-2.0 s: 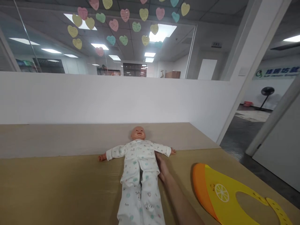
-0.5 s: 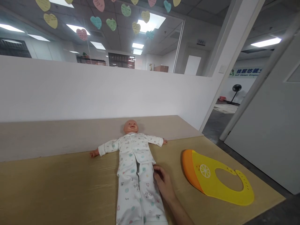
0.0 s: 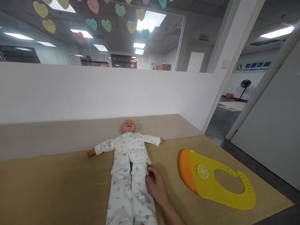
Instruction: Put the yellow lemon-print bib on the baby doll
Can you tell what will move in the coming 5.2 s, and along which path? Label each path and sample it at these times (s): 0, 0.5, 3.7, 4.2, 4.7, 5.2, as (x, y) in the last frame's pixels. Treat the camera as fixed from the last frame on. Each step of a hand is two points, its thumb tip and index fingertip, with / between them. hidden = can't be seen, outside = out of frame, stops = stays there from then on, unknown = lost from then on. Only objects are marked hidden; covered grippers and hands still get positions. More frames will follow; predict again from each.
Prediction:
yellow lemon-print bib: (210, 176) (210, 176) hidden hidden outside (130, 144)
left hand: (142, 164)/(143, 158) (142, 178)/(142, 171) unknown

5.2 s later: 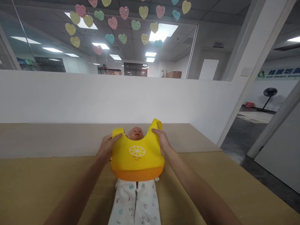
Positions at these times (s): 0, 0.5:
left hand: (125, 135)/(125, 133) (129, 138)/(130, 138)
right hand: (152, 130)/(151, 129) (145, 136)/(144, 135)

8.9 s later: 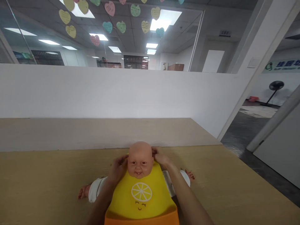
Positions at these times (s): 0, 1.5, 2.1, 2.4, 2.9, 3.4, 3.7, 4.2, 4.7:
yellow lemon-print bib: (141, 199) (140, 197) (141, 195) (141, 195) (141, 194) (141, 189) (140, 188) (139, 186) (138, 186)
baby doll in white pajamas: (141, 189) (141, 200) (141, 210) stops
left hand: (131, 159)/(133, 158) (130, 160)/(132, 162) (130, 159)/(130, 165) (130, 159)/(130, 164) (130, 159)/(130, 164) (118, 177)/(126, 168) (119, 174)/(127, 164) (117, 173)/(126, 164) (118, 172)/(123, 164)
right hand: (153, 159)/(147, 157) (151, 160)/(146, 160) (151, 160)/(146, 159) (151, 160)/(145, 158) (151, 159)/(147, 159) (165, 180)/(153, 171) (161, 174)/(151, 166) (161, 171)/(152, 162) (162, 172)/(152, 162)

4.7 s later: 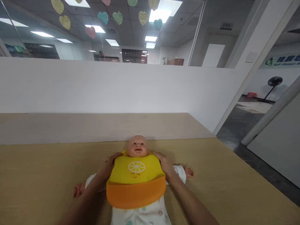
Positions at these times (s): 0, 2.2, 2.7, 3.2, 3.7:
baby doll in white pajamas: (137, 193) (137, 193) (137, 193) (138, 198) (137, 199)

